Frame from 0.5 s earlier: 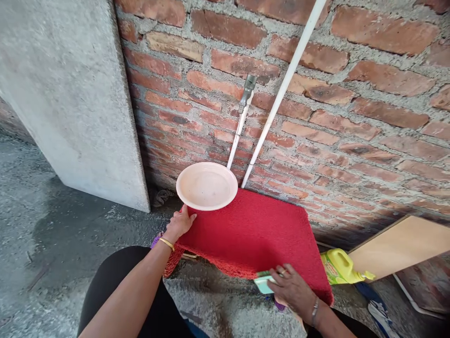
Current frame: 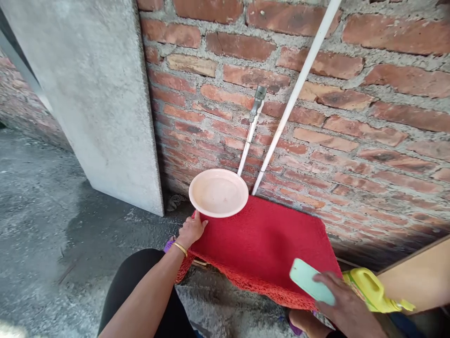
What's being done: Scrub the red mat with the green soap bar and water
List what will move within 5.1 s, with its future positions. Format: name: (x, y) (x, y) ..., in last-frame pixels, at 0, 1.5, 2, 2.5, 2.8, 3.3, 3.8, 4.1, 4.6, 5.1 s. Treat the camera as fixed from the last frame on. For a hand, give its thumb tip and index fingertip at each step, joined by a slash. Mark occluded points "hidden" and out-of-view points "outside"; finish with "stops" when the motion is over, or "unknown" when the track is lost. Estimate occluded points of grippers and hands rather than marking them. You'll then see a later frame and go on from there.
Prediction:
pale green soap-shaped scrub brush: (312, 282) (237, 221) (241, 220) (296, 239) (296, 239) (247, 207) (329, 242) (276, 209) (296, 209) (301, 232)
left hand: (205, 220)/(197, 214) (203, 221)/(198, 214) (202, 221)/(197, 215) (201, 221)/(197, 216) (201, 221)/(197, 216) (201, 221)/(201, 220) (228, 240)/(230, 230) (228, 242)/(231, 230) (227, 240)/(230, 231) (226, 236)/(230, 228)
right hand: (321, 301)/(311, 282) (239, 216)/(242, 216) (242, 216)/(244, 214) (294, 235)/(294, 235) (289, 235)/(297, 233) (243, 214)/(248, 207) (323, 244)/(328, 241) (273, 214)/(277, 209) (293, 213)/(295, 210) (297, 238)/(299, 231)

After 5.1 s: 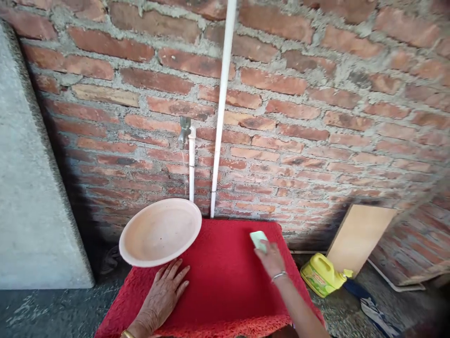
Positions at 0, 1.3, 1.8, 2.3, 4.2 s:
pale green soap-shaped scrub brush: (260, 242) (303, 277) (294, 256) (296, 253) hidden
left hand: (183, 279)/(189, 266) (173, 278)/(178, 266) (173, 277)/(177, 265) (179, 277)/(183, 266) unknown
right hand: (257, 250)/(259, 242) (307, 271)/(299, 273) (296, 253)/(290, 255) (291, 258)/(289, 254) (283, 259)/(288, 258)

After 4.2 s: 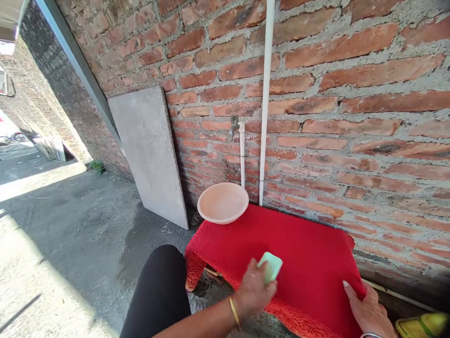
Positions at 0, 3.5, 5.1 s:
pale green soap-shaped scrub brush: hidden (342, 317) outside
right hand: (347, 276)/(361, 283) (315, 311)/(325, 302) outside

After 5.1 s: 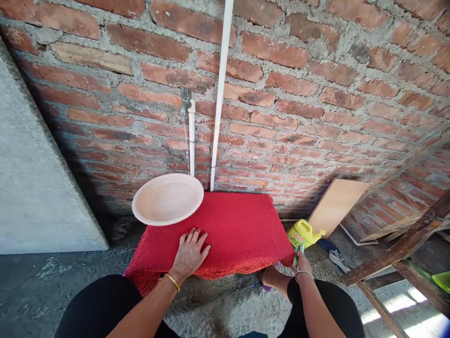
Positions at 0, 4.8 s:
pale green soap-shaped scrub brush: (298, 255) (258, 235)
left hand: (206, 244)/(206, 233) (273, 286)/(267, 283)

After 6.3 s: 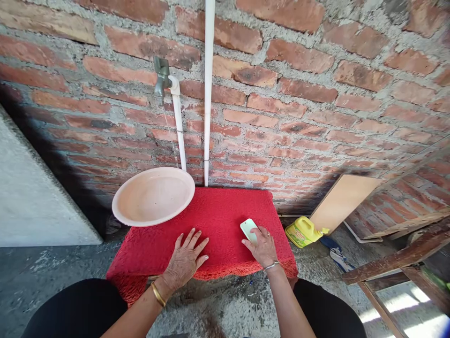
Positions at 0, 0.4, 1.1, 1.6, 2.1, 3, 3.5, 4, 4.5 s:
pale green soap-shaped scrub brush: (251, 232) (295, 244) (291, 250) (291, 255) (288, 252) (206, 256) (198, 237) (236, 225) (253, 226)
left hand: (205, 253)/(209, 240) (204, 252)/(209, 239) (203, 252)/(208, 239) (203, 252)/(208, 239) (205, 251)/(209, 239) (168, 248)/(174, 235) (152, 246)/(154, 239) unknown
right hand: (247, 239)/(249, 232) (285, 244)/(290, 241) (279, 252)/(285, 248) (279, 256)/(285, 254) (279, 252)/(284, 251) (209, 264)/(209, 255) (200, 248)/(199, 237) (231, 232)/(234, 225) (248, 232)/(251, 226)

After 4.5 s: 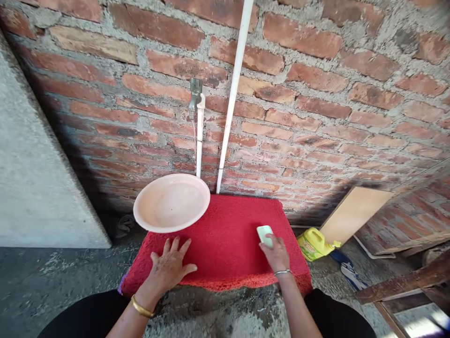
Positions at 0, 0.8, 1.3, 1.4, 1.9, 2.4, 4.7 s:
pale green soap-shaped scrub brush: (266, 237) (276, 235) (275, 236) (274, 235) (216, 220) (223, 212) (287, 216)
left hand: (187, 262)/(187, 241) (187, 275)/(198, 240) (193, 275)/(197, 241) (194, 282)/(197, 241) (208, 282)/(208, 243) (212, 279)/(209, 242) (209, 282)/(208, 243)
right hand: (261, 243)/(263, 236) (272, 239)/(274, 233) (273, 240)/(274, 234) (270, 238)/(272, 232) (216, 228)/(217, 218) (220, 219)/(224, 210) (283, 214)/(285, 215)

